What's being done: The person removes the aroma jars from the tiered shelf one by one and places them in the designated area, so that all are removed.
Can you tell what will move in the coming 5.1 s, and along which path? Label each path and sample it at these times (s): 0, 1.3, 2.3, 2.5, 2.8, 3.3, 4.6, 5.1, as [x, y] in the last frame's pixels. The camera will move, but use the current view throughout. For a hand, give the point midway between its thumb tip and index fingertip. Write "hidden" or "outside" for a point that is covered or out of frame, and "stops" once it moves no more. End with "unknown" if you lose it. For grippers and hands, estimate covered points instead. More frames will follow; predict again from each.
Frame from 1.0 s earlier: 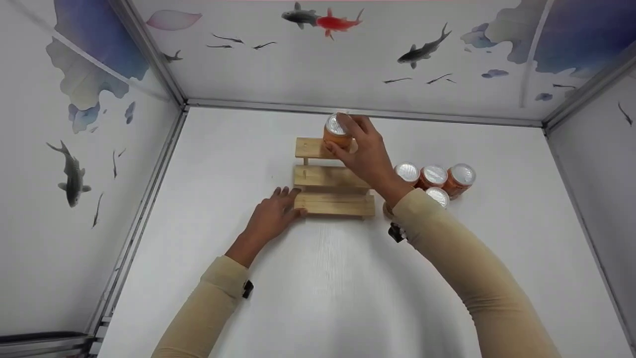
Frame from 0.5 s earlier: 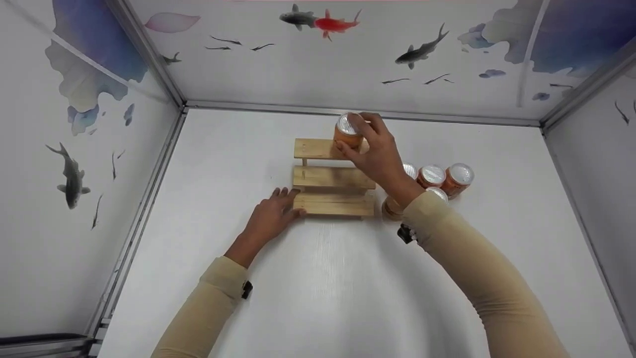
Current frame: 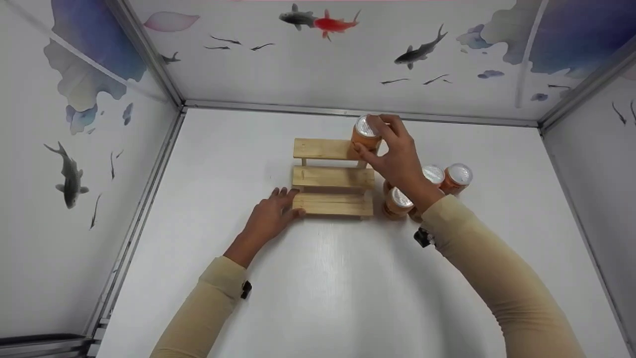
orange aroma jar with silver lid: [367, 135] [407, 148] [433, 163] [437, 166] [443, 169] [450, 175] [469, 189] [471, 194]
right hand: [366, 134] [407, 146] [434, 161] [438, 164] [442, 167] [449, 174] [469, 187] [472, 192]

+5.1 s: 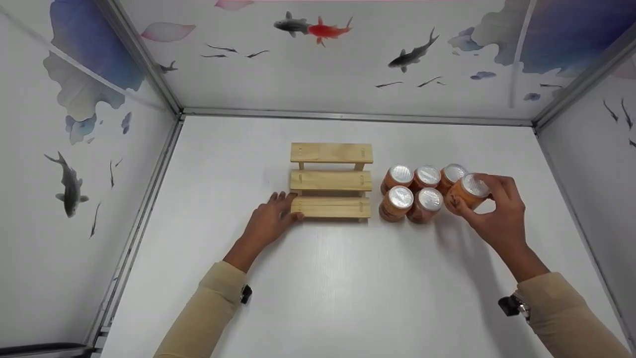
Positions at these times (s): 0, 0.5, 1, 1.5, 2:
orange aroma jar with silver lid: [467, 193] [464, 201] [460, 205] stops
right hand: [468, 191] [464, 199] [459, 206] stops

